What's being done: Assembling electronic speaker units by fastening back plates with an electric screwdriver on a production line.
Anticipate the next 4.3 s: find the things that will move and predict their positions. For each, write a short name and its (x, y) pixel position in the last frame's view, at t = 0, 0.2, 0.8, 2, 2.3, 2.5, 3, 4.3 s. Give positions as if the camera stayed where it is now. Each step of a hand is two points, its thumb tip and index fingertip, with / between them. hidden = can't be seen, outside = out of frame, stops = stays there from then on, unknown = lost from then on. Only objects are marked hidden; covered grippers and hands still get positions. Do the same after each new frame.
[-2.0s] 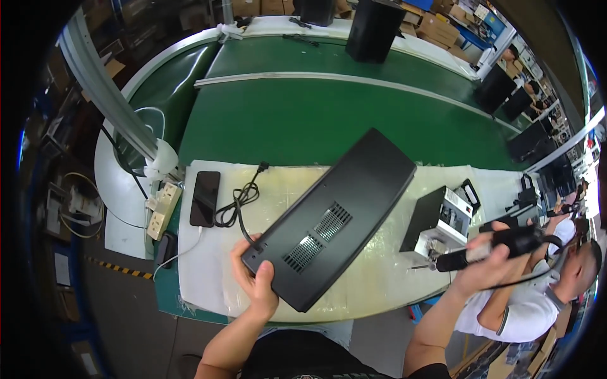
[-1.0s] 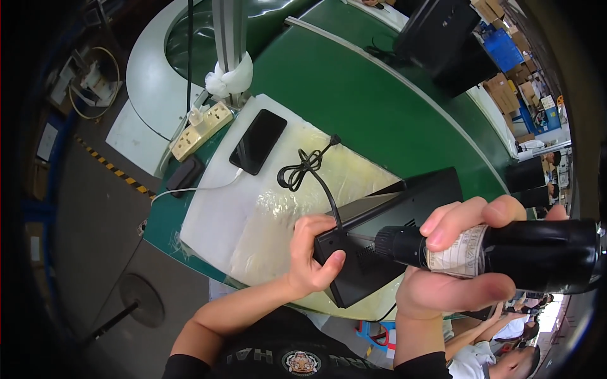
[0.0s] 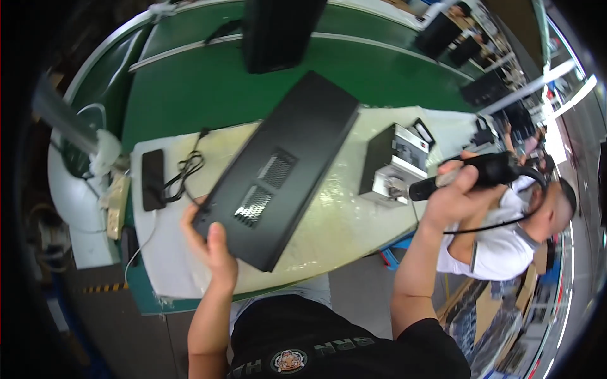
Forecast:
black speaker unit with power cord: (280, 171) (279, 169) (287, 175) (293, 173) (270, 155) (233, 137) (233, 28) (255, 54)
black electric screwdriver: (465, 176) (461, 183) (427, 181) (359, 142) (448, 177) (403, 190) (334, 212) (331, 165)
left hand: (215, 224)/(196, 203) (212, 223)/(198, 201) (230, 221)/(211, 201) (255, 245)/(225, 206) (238, 227)/(216, 203) (207, 186)/(209, 175) (207, 28)/(220, 28) outside
right hand: (471, 163)/(494, 154) (461, 174)/(472, 174) (539, 224)/(475, 83) (472, 194)/outside (492, 177)/(470, 138) (426, 173)/(411, 163) (332, 193)/(329, 190) (286, 142)/(295, 124)

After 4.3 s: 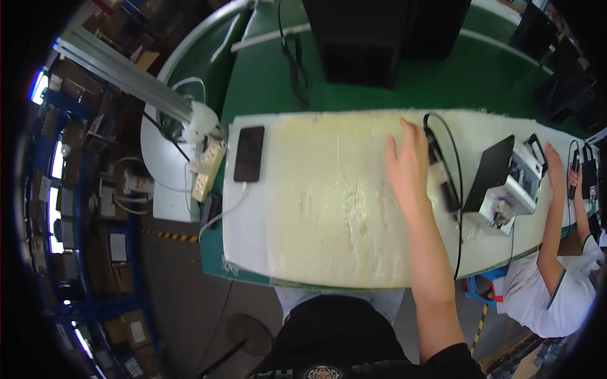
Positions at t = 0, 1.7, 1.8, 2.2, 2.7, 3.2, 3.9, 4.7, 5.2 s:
left hand: outside outside outside outside (261, 359)/(250, 360) (319, 121)/(331, 125) (334, 135)/(342, 133) (331, 137)/(337, 132) (331, 139)/(336, 134)
right hand: (394, 138)/(405, 119) (364, 123)/(362, 122) (364, 123)/(362, 121) (364, 124)/(363, 122) (364, 123)/(363, 121) (362, 128)/(362, 123) (347, 141)/(345, 129) (340, 141)/(340, 130) (340, 142)/(341, 130)

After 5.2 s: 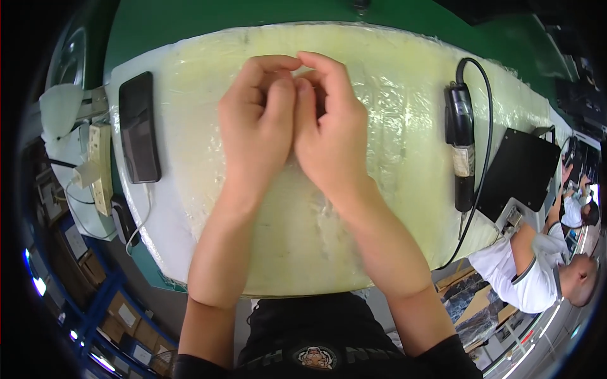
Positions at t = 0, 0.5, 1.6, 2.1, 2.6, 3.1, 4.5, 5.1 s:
left hand: (281, 77)/(291, 66) (287, 77)/(297, 66) (308, 94)/(322, 86) (322, 130)/(339, 112) (352, 165)/(378, 116) (348, 165)/(376, 120) (345, 163)/(378, 116) (348, 160)/(382, 119)
right hand: (300, 82)/(304, 58) (305, 83)/(304, 59) (338, 80)/(333, 53) (338, 75)/(330, 52) (353, 68)/(342, 53) (356, 69)/(344, 54) (355, 71)/(349, 54) (360, 70)/(352, 56)

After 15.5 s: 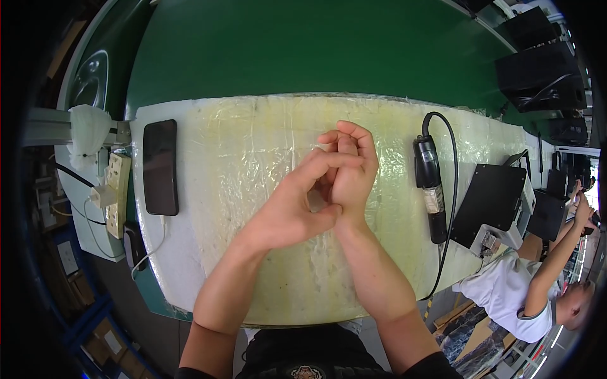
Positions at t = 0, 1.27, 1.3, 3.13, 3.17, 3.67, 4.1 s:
black speaker unit with power cord: hidden outside outside outside outside (506, 0) outside
left hand: (334, 212)/(355, 165) (333, 200)/(349, 160) (331, 196)/(346, 159) (537, 10)/outside (536, 12)/outside unknown
right hand: (344, 136)/(339, 127) (342, 129)/(336, 122) (338, 131)/(333, 123) (323, 132)/(330, 119) (319, 137)/(326, 126) (328, 112)/(327, 100) (336, 102)/(335, 90)

